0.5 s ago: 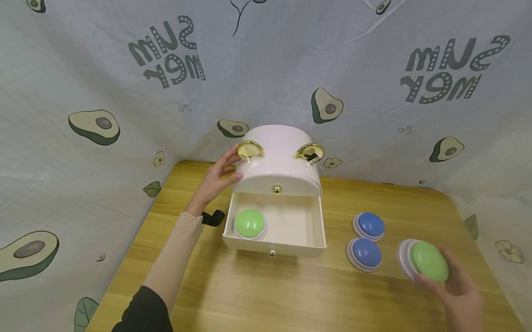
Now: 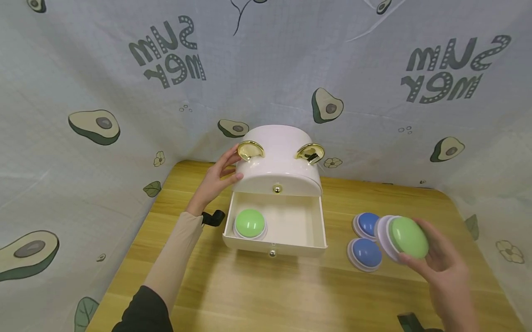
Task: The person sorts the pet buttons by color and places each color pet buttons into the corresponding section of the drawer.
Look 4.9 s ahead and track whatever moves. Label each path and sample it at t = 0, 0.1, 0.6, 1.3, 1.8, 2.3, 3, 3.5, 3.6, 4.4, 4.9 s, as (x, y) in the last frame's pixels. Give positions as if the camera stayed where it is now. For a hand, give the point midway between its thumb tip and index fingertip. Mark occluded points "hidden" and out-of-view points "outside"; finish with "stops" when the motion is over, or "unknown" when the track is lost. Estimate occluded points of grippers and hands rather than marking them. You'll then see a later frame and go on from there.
green pet button: (402, 238) (387, 232) (323, 215) (294, 218) (292, 219) (288, 226) stops
right hand: (422, 239) (406, 232) (338, 213) (304, 215) (301, 219) (301, 217) (310, 229) (292, 272) (291, 273) (284, 266) (282, 258)

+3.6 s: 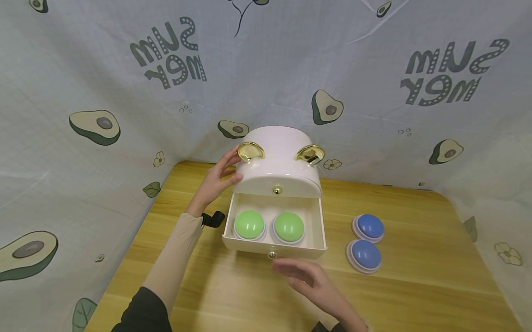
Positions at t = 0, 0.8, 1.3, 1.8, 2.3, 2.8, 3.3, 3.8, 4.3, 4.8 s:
white rectangular drawer with gold knob: (274, 230) (274, 229) (274, 224) (275, 215) (275, 207) stops
right hand: (291, 274) (284, 267) (282, 259) (283, 241) (283, 224) (283, 215) (285, 220) (288, 229) stops

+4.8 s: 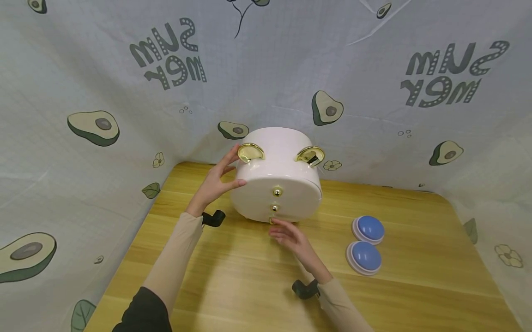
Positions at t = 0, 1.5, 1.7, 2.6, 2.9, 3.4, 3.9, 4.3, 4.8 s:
white curved-bottom drawer with gold knob: (273, 218) (273, 218) (273, 218) (273, 225) (272, 229) (273, 236) stops
right hand: (284, 231) (282, 226) (281, 226) (281, 243) (281, 254) (282, 267) (280, 272) (285, 274) (333, 253)

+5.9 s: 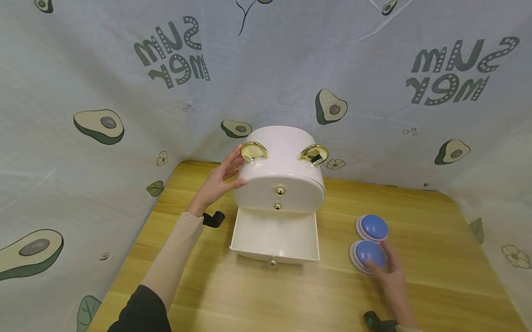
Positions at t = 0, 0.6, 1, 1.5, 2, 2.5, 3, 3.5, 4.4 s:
blue pet button: (367, 256) (368, 256) (367, 254) (358, 243) (319, 233) (271, 229) (257, 229) (253, 233) (280, 230)
right hand: (387, 252) (383, 254) (382, 251) (373, 239) (333, 231) (281, 226) (265, 227) (260, 231) (264, 228)

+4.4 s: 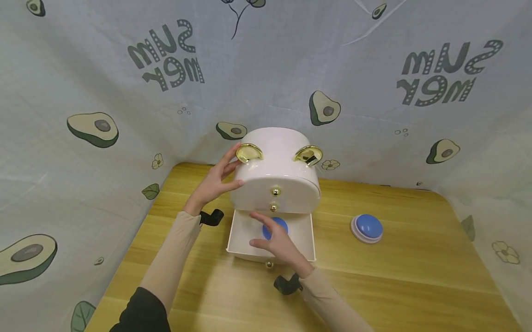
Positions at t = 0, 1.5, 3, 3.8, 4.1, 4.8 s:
blue pet button: (367, 228) (367, 228) (370, 225) (329, 228) (305, 234) (292, 237)
right hand: (259, 229) (383, 221) (385, 221) (342, 226) (316, 233) (301, 237)

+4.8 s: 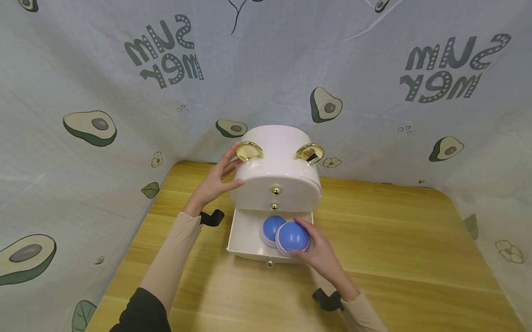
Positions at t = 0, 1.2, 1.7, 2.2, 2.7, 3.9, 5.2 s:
white curved-bottom drawer with gold knob: (272, 238) (272, 238) (272, 238) (271, 236) (274, 230) (272, 226) (271, 225)
blue pet button: (293, 238) (277, 235) stops
right hand: (302, 236) (297, 260) (281, 277) (280, 270) (283, 255) (280, 246) (279, 245)

